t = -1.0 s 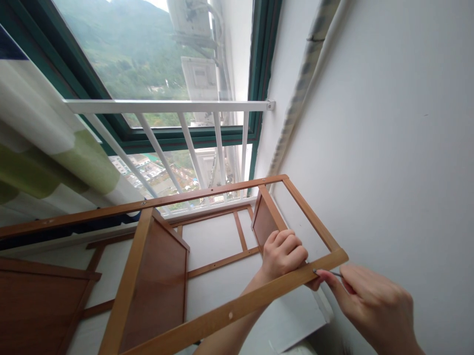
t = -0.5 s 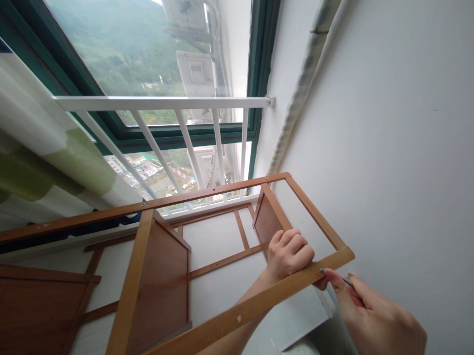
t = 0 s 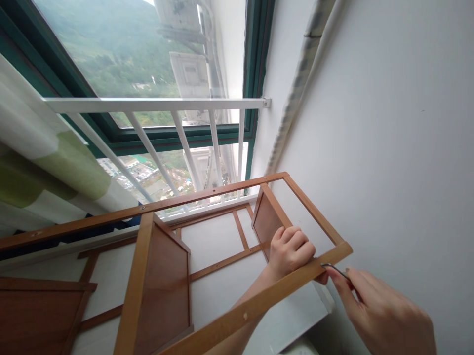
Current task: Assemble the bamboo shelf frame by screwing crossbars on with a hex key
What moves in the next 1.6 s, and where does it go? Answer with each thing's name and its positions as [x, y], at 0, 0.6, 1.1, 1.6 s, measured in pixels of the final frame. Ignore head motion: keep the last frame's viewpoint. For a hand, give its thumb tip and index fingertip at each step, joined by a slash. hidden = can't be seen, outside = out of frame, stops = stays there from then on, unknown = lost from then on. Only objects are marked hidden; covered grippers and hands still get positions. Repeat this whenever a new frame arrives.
left hand: [316, 248]/[305, 258] [336, 272]/[307, 257] [340, 280]/[306, 258] [341, 284]/[307, 259]
right hand: [336, 279]/[357, 301] [343, 277]/[366, 307] [341, 283]/[344, 289] [339, 288]/[362, 316]

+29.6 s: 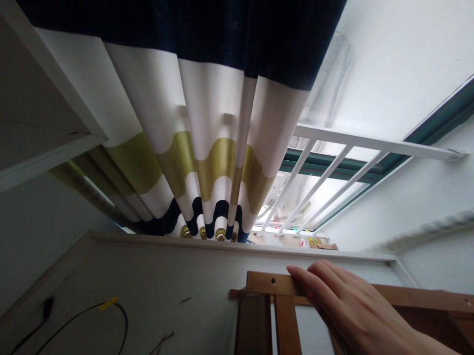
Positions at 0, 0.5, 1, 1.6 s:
bamboo shelf unit with panels: [355, 325] [366, 336] hidden hidden
bamboo rectangular side frame: [370, 298] [381, 303] hidden hidden

